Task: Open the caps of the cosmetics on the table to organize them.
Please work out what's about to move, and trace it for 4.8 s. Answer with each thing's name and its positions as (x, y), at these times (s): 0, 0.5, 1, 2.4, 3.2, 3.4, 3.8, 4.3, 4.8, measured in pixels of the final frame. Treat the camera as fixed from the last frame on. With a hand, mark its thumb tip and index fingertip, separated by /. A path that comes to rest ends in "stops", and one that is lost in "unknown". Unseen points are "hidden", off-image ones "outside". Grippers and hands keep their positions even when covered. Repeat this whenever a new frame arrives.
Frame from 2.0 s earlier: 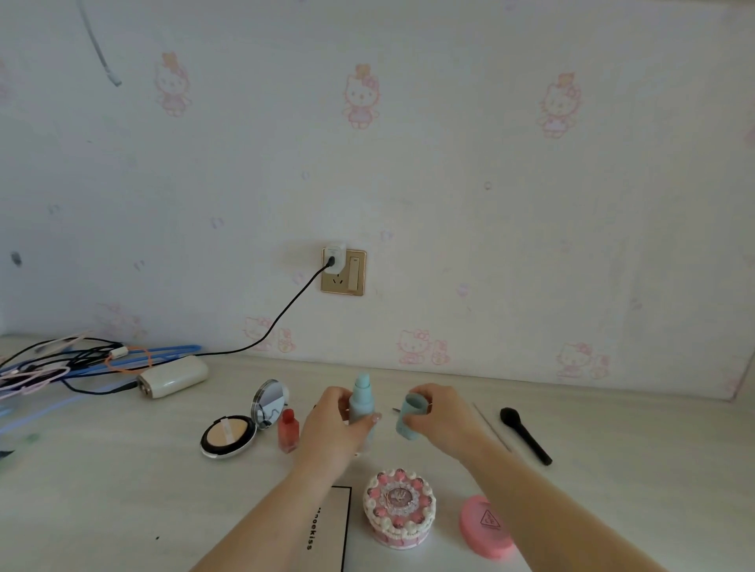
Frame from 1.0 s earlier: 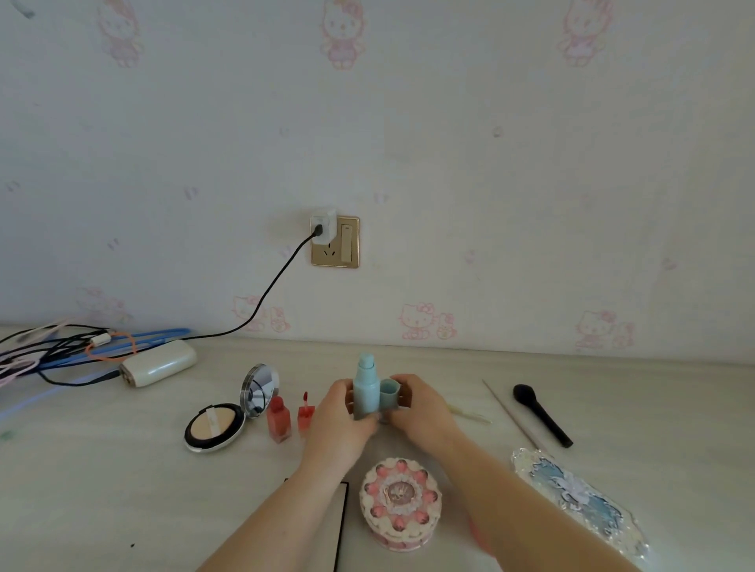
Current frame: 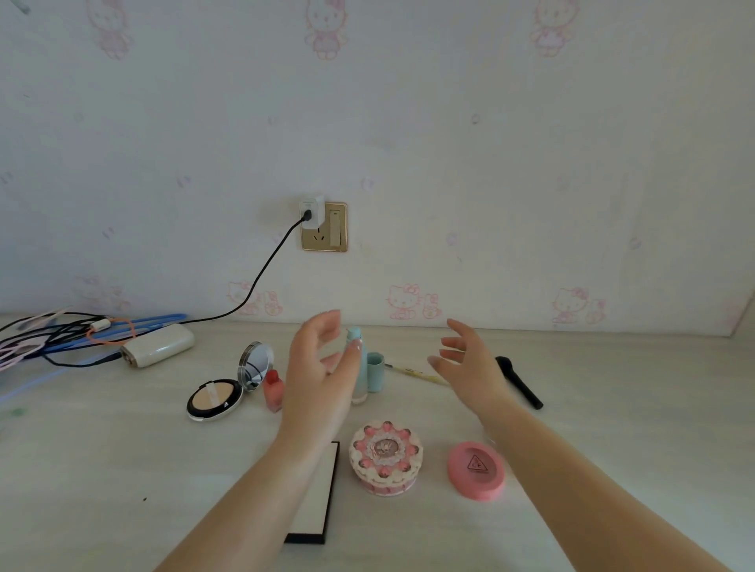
yellow-handled makeup brush: (418, 374) (443, 374) (466, 353) (405, 363) (436, 350) (439, 387) (431, 416) (437, 407) (405, 387)
thin pale pink makeup brush: (481, 376) (481, 376) (481, 376) (481, 376) hidden hidden hidden hidden (496, 390)
left hand: (355, 339)/(344, 310) (434, 369)/(436, 349) (466, 361)/(472, 347) (421, 331)/(431, 320) (435, 343)/(427, 331) (437, 363)/(442, 361) (439, 382)/(428, 366) (436, 375)/(421, 364) (466, 357)/(476, 349)
right hand: (429, 355)/(446, 318) (449, 380)/(445, 366) (475, 358)/(466, 357) (459, 296)/(467, 298) (451, 352)/(454, 342) (451, 354)/(460, 343) (448, 375)/(450, 367) (443, 376)/(444, 374) (522, 348)/(518, 350)

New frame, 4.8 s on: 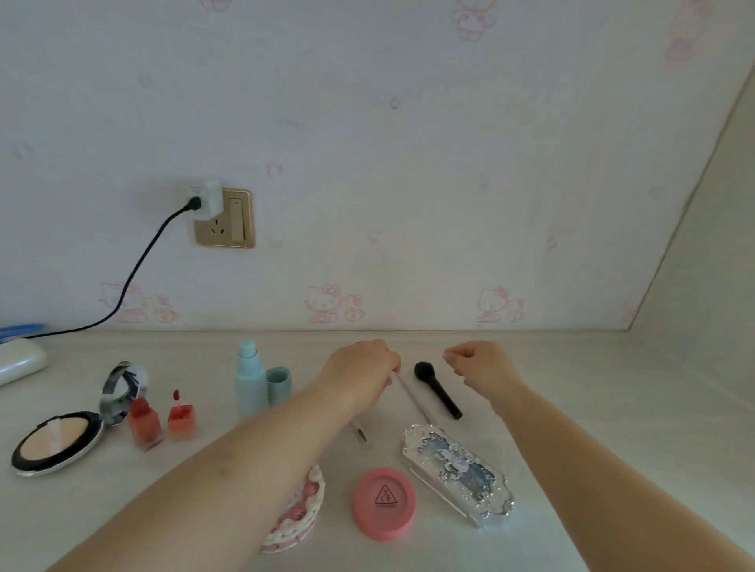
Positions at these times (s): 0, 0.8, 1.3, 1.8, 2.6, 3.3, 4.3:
thin pale pink makeup brush: (416, 401) (434, 397) (426, 396) (427, 395) (419, 395) stops
black powder brush: (438, 389) (438, 365) (425, 370) (424, 371) (417, 373) (411, 377) (411, 377)
black-edged rectangular contour palette: (157, 512) (157, 512) (157, 512) (157, 512) (157, 512) (157, 512) (120, 504)
left hand: (386, 366)/(398, 356) (407, 389)/(410, 387) (417, 388)/(421, 387) (419, 387)/(420, 384) (404, 378)/(412, 368) (151, 481)/(163, 462) (26, 545)/(61, 476)
right hand: (444, 354)/(441, 355) (452, 373)/(437, 368) (427, 376)/(411, 368) (429, 376)/(412, 368) (434, 365)/(424, 347) (307, 428)/(275, 425) (74, 557)/(130, 495)

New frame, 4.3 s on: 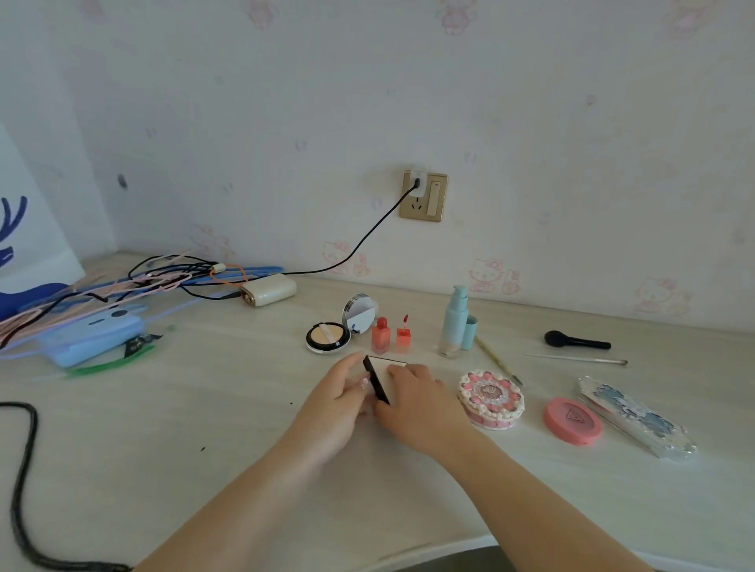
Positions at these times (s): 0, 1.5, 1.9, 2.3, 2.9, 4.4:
black-edged rectangular contour palette: (382, 377) (345, 371) (324, 388) (327, 385) (332, 388) (334, 388)
cake-shaped pink and white compact: (491, 399) (491, 399) (491, 399) (491, 399) (491, 399) (489, 368)
left hand: (366, 375)/(373, 344) (328, 368)/(332, 366) (304, 431)/(303, 382) (308, 423)/(300, 383) (309, 407)/(292, 371) (514, 395)/(494, 341)
right hand: (375, 394)/(389, 373) (383, 341)/(360, 340) (359, 376)/(339, 368) (363, 366)/(343, 367) (370, 350)/(369, 343) (481, 361)/(495, 328)

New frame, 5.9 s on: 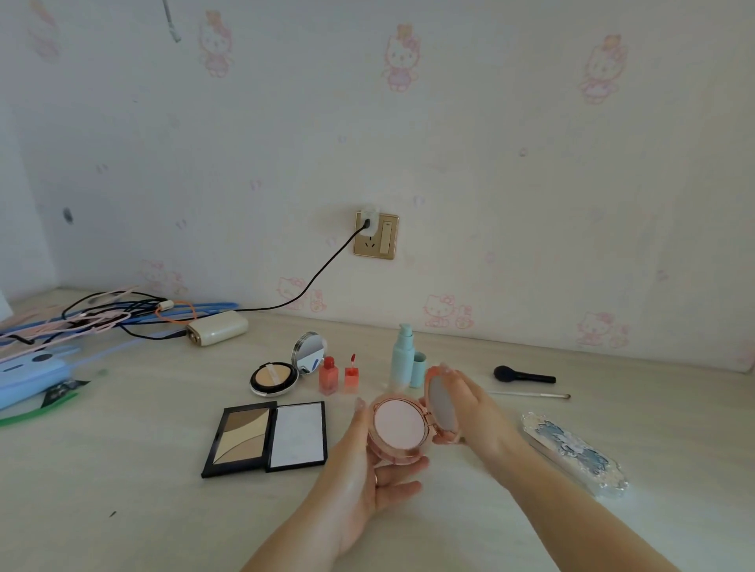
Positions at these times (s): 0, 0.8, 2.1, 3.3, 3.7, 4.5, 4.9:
cake-shaped pink and white compact: (407, 425) (402, 433) (393, 421) (388, 426) stops
round pink blush compact: (524, 457) (524, 457) hidden (506, 437) (507, 424) (503, 433) (513, 444)
left hand: (372, 397)/(405, 417) (387, 450)/(381, 400) (392, 441)/(387, 400) (491, 436)/(489, 405) (514, 417)/(524, 410) (499, 419)/(501, 407) (477, 426)/(483, 410)
right hand: (440, 367)/(421, 388) (447, 374)/(428, 407) (435, 373)/(433, 380) (504, 435)/(504, 406) (507, 429)/(506, 399) (511, 422)/(495, 411) (553, 420)/(533, 402)

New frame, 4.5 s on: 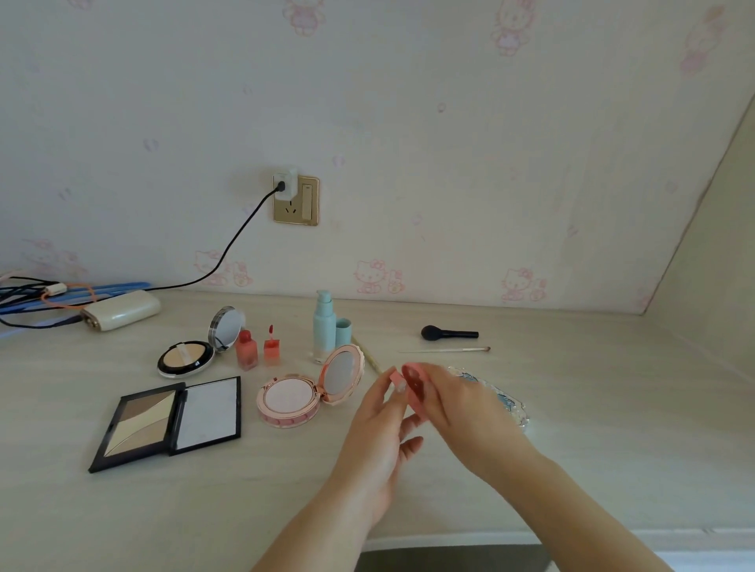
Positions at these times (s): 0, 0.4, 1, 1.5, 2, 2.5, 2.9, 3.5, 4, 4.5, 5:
round pink blush compact: (408, 387) (420, 397) (423, 398) (421, 402) (419, 400) (429, 403) stops
ornate silver eyeshadow palette: (500, 401) (500, 401) (500, 401) (500, 401) (500, 401) (500, 401) (486, 396) (545, 402) (531, 368) (544, 394) (547, 395)
left hand: (406, 374)/(413, 363) (388, 383)/(396, 368) (427, 426)/(402, 390) (419, 416)/(385, 368) (415, 411)/(386, 370) (449, 411)/(411, 347) (499, 432)/(463, 370) (511, 377)/(514, 384) (529, 393)/(536, 365) (523, 380)/(545, 368) (516, 381)/(539, 376)
right hand: (417, 376)/(406, 367) (462, 370)/(446, 356) (465, 373)/(443, 359) (455, 371)/(438, 361) (450, 373)/(436, 357) (490, 390)/(491, 360) (473, 409)/(486, 362) (528, 431)/(529, 354) (524, 355)/(521, 339) (510, 365)/(510, 348) (545, 362)/(524, 374)

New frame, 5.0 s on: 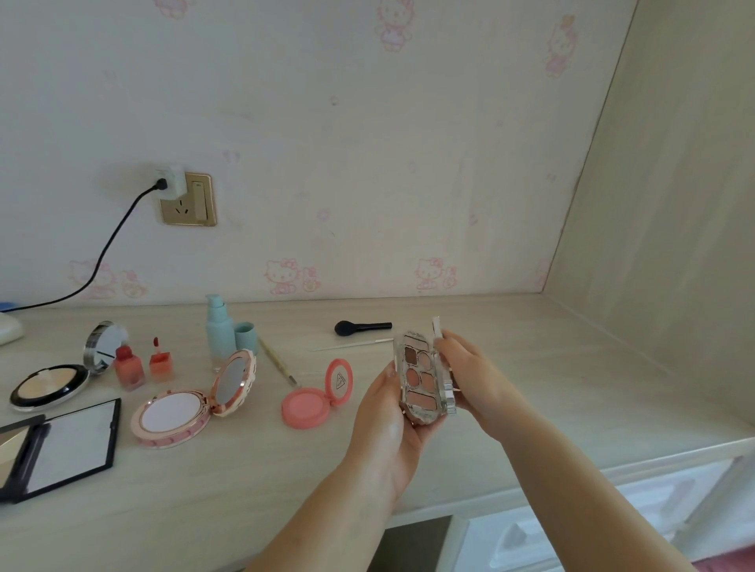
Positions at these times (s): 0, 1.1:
ornate silver eyeshadow palette: (423, 376) (404, 375)
left hand: (406, 366)/(428, 358) (415, 407)/(414, 387)

